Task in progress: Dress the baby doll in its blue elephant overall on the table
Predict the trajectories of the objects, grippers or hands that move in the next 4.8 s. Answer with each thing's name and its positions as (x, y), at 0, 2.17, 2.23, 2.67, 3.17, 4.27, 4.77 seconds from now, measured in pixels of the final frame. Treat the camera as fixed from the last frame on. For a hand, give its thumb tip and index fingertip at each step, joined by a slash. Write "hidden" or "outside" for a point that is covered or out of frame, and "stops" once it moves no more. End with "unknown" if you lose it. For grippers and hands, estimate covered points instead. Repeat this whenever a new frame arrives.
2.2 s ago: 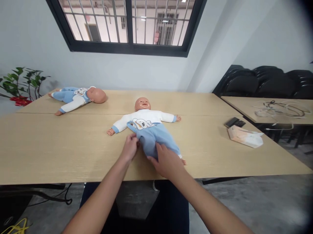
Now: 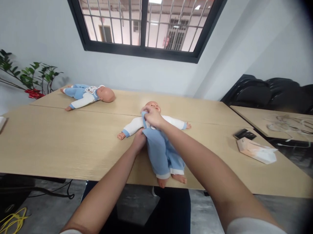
baby doll in white shirt: (156, 131) (149, 130) (150, 130) (151, 131) (149, 133) (151, 136) (154, 134)
blue elephant overall: (160, 147) (144, 146) (145, 146) (145, 144) (143, 147) (144, 150) (146, 151)
left hand: (150, 131)/(150, 130) (137, 128)/(136, 129) (135, 130)/(134, 130) (160, 162)/(154, 145) (143, 158)/(139, 146) (148, 171)/(143, 151) (133, 144)/(134, 143)
right hand: (145, 116)/(142, 114) (170, 138)/(163, 139) (170, 138)/(163, 138) (172, 137)/(167, 140) (171, 141)/(170, 139) (165, 151)/(165, 155) (170, 145)/(167, 143)

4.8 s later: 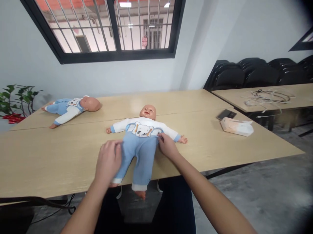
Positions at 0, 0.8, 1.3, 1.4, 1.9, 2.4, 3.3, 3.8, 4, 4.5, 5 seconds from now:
baby doll in white shirt: (143, 132) (143, 126) (144, 125) (144, 126) (143, 127) (144, 128) (144, 127) (142, 128) (141, 129) (144, 130) (144, 132)
blue elephant overall: (137, 150) (141, 141) (143, 141) (142, 142) (143, 143) (145, 144) (146, 143) (145, 144) (144, 145) (144, 147) (145, 149)
left hand: (121, 146)/(123, 144) (129, 126)/(128, 127) (129, 126)/(128, 128) (130, 126)/(128, 127) (129, 130)/(129, 128) (125, 126)/(125, 128) (134, 137)/(135, 133) (131, 132)/(130, 131) (134, 132)/(132, 132) (133, 131)/(139, 136) (133, 143)/(125, 139)
right hand: (159, 139)/(156, 138) (157, 128)/(155, 126) (159, 130)/(155, 128) (158, 129)/(154, 128) (159, 129)/(159, 131) (158, 128)/(157, 130) (129, 155)/(143, 136) (134, 152)/(145, 135) (130, 153)/(144, 136) (131, 156)/(144, 139) (160, 138)/(157, 137)

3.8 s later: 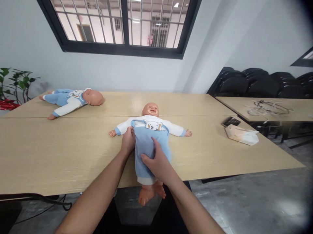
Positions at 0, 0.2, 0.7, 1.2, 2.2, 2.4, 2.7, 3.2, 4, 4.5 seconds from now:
baby doll in white shirt: (151, 129) (151, 129) (152, 131) (152, 132) (148, 131) (147, 131) (147, 132) (148, 132) (147, 134) (147, 131)
blue elephant overall: (152, 146) (151, 146) (152, 149) (152, 151) (140, 146) (138, 144) (139, 147) (142, 147) (146, 151) (145, 149)
left hand: (137, 131)/(136, 130) (140, 131)/(138, 131) (139, 131)/(146, 136) (140, 144)/(130, 138) (147, 166)/(141, 148) (140, 163)/(135, 146) (143, 168)/(139, 150) (159, 179)/(153, 156) (131, 127)/(128, 131) (127, 127)/(126, 126)
right hand: (142, 154)/(153, 136) (139, 155)/(152, 137) (139, 157)/(151, 140) (170, 141)/(166, 139) (160, 140)/(162, 143) (161, 137)/(162, 140) (160, 135)/(159, 138) (161, 134)/(159, 135) (125, 126)/(122, 124) (131, 117)/(123, 111)

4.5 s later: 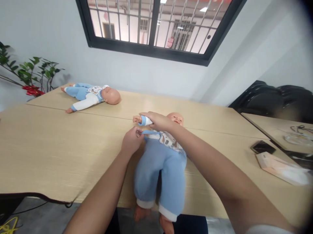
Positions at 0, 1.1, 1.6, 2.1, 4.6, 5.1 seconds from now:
baby doll in white shirt: (165, 144) (165, 147) (162, 146) (162, 146) (165, 156) (166, 160)
blue elephant overall: (161, 166) (157, 166) (156, 167) (156, 167) (168, 185) (167, 191)
left hand: (143, 135)/(142, 133) (141, 127)/(139, 128) (141, 127)/(139, 128) (146, 128)/(144, 135) (152, 164)/(149, 156) (138, 165)/(139, 153)
right hand: (149, 125)/(141, 117) (150, 131)/(143, 132) (142, 126)/(147, 130) (144, 126)/(150, 130) (146, 130)/(150, 128) (151, 134)/(155, 137)

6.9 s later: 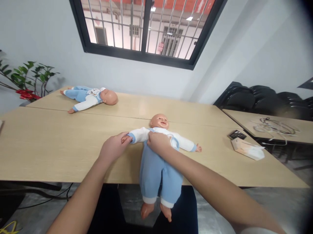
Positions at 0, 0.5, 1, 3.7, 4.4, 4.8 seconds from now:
baby doll in white shirt: (160, 144) (160, 144) (162, 144) (158, 133) (153, 129) (156, 129)
blue elephant overall: (161, 165) (161, 164) (163, 163) (160, 152) (152, 145) (152, 146)
left hand: (130, 138)/(131, 135) (127, 139)/(125, 139) (146, 152)/(143, 147) unknown
right hand: (151, 139)/(151, 137) (141, 172)/(142, 161) (145, 176)/(143, 159) (182, 126)/(184, 130) (181, 139)/(185, 137) (186, 133)/(186, 131)

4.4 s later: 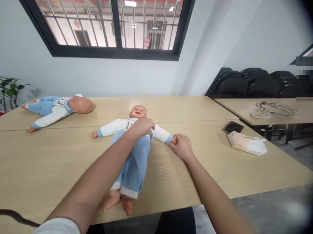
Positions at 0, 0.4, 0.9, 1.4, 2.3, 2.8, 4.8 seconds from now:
baby doll in white shirt: (134, 135) (134, 136) (131, 135) (132, 134) (129, 135) (131, 136) (125, 148)
blue elephant overall: (132, 157) (131, 159) (132, 156) (134, 154) (131, 155) (130, 158) (115, 173)
left hand: (149, 133)/(154, 131) (147, 130)/(151, 131) (148, 129)/(151, 132) (149, 125)/(152, 127) (148, 130)/(141, 131) (145, 131)/(142, 130) (152, 164)/(145, 155)
right hand: (167, 142)/(172, 140) (169, 136)/(170, 133) (152, 125)/(155, 117) (149, 131)/(147, 122) (151, 127)/(149, 130) (151, 127)/(149, 131) (146, 149)/(156, 151)

